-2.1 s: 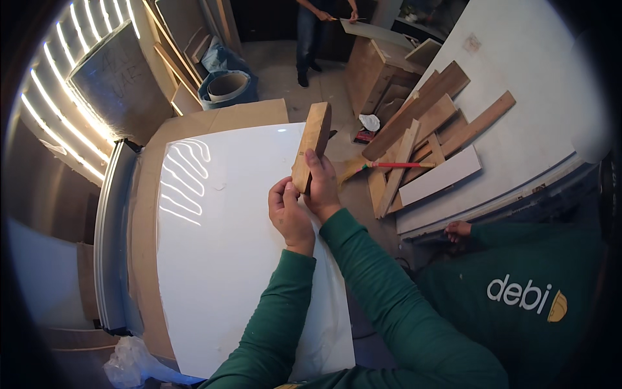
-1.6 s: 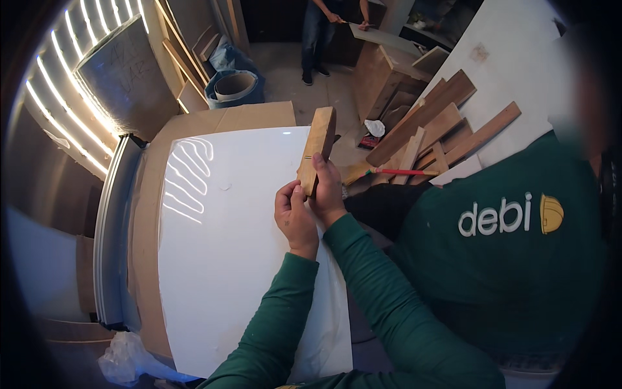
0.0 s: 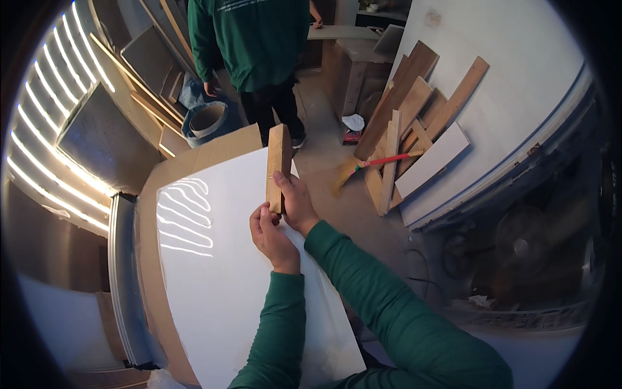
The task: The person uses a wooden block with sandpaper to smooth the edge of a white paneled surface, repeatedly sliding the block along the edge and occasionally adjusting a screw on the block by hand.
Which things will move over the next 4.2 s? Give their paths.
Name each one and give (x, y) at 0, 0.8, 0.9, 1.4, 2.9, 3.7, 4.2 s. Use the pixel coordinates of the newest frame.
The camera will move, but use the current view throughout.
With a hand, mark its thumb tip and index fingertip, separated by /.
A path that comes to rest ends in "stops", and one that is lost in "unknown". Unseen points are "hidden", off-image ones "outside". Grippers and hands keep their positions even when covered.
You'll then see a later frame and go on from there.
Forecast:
left hand: (262, 210)/(268, 203) (237, 209)/(249, 219) (229, 209)/(241, 225) (236, 221)/(239, 233) (252, 211)/(252, 229) (253, 203)/(255, 224) (251, 203)/(254, 225)

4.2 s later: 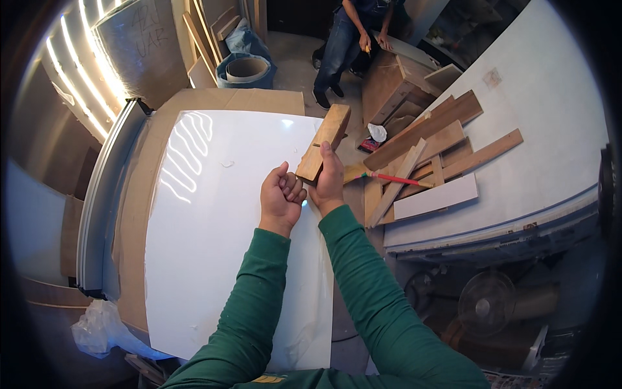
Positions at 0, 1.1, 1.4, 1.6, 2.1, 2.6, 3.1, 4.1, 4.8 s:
wooden hand plane: (324, 144) (334, 142) (364, 128) (347, 125) (340, 114) (340, 115) (344, 121) (339, 187) (352, 305)
left hand: (283, 163)/(277, 185) (285, 162)/(290, 181) (323, 183)/(313, 169) (326, 192)/(320, 170) (318, 193)/(319, 171) (317, 193)/(318, 170) (320, 193)/(321, 171) (312, 189)/(316, 171) (313, 187)/(317, 171)
right hand: (331, 142)/(315, 143) (353, 143)/(328, 141) (372, 124)/(359, 124) (351, 117)/(343, 120) (341, 101)/(337, 111) (341, 102)/(335, 113) (343, 108)/(336, 121) (342, 180)/(330, 195) (358, 305)/(346, 307)

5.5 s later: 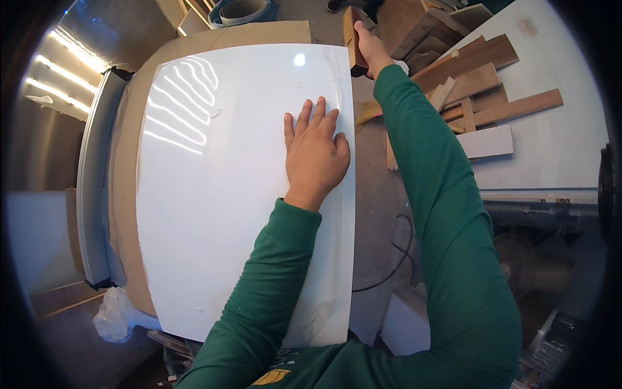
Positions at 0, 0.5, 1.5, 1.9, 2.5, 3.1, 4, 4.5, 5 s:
wooden hand plane: (354, 41) (353, 45) (362, 119) (363, 281) (351, 50) (356, 55) (357, 87) (356, 131) (357, 46)
left hand: (336, 135)/(334, 112) (336, 135)/(332, 113) (331, 122)/(325, 101) (329, 123)/(323, 103) (330, 124)/(321, 106) (336, 125)/(326, 105) (332, 126)/(321, 108) (328, 127)/(317, 108) (338, 124)/(326, 105)
right hand: (356, 22)/(350, 35) (351, 26)/(348, 41) (367, 98)/(357, 112) (368, 267)/(361, 265) (356, 29)/(349, 41) (356, 33)/(354, 47) (359, 61)/(352, 70) (358, 108)/(347, 115) (354, 17)/(351, 33)

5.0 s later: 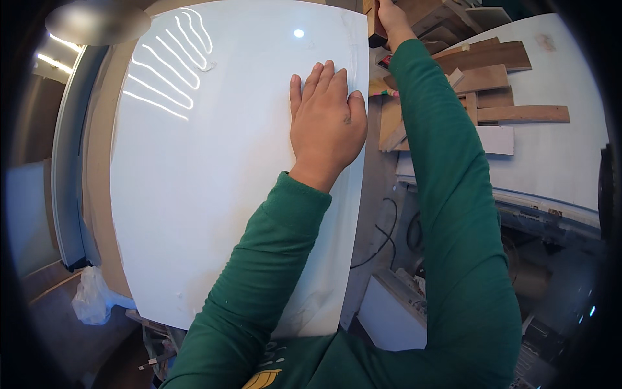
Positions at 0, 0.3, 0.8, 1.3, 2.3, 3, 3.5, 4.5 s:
wooden hand plane: (375, 18) (372, 19) (372, 37) (376, 130) (378, 16) (371, 113) (374, 19) (367, 105)
right hand: outside/(371, 5) outside/(369, 9) (377, 12)/(369, 32) (386, 108)/(370, 121) outside/(377, 8) (380, 93)/(363, 104) outside/(371, 11) (380, 80)/(362, 89)

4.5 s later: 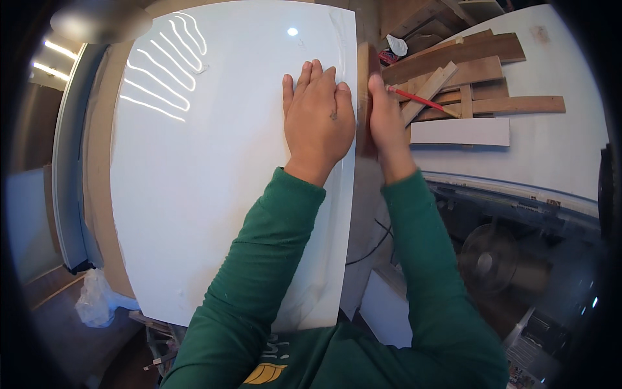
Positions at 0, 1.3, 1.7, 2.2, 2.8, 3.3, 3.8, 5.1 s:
wooden hand plane: (366, 99) (361, 182) (368, 75) (378, 75) (371, 98) (373, 78) (377, 92) (350, 307)
left hand: (341, 89)/(332, 71) (341, 83)/(335, 69) (339, 76)/(335, 63) (349, 75)/(345, 61) (343, 76)/(337, 61) (344, 77)/(339, 62) (350, 73)/(345, 59) (334, 68)/(330, 57)
right hand: (379, 74)/(362, 84) (365, 155)/(352, 163) (377, 50)/(364, 69) (388, 51)/(372, 73) (386, 75)/(366, 92) (383, 55)/(368, 75) (390, 68)/(371, 86) (355, 303)/(345, 294)

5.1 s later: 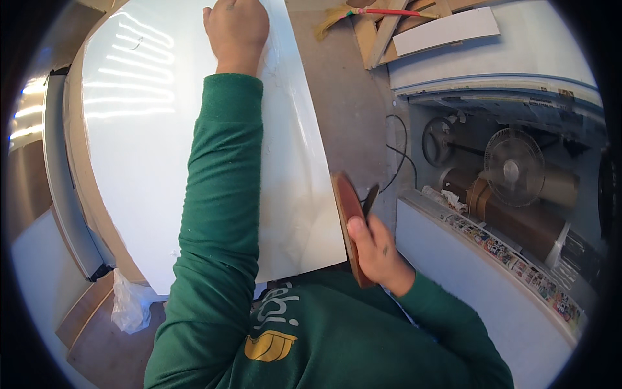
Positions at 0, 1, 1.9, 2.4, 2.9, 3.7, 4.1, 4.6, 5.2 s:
wooden hand plane: (353, 229) (394, 134) (366, 91) outside outside outside outside outside outside
left hand: outside (273, 38)/(249, 21) outside outside outside outside outside outside outside
right hand: (353, 221)/(346, 215) (410, 126)/(377, 121) (377, 81)/(351, 86) outside outside outside outside outside outside

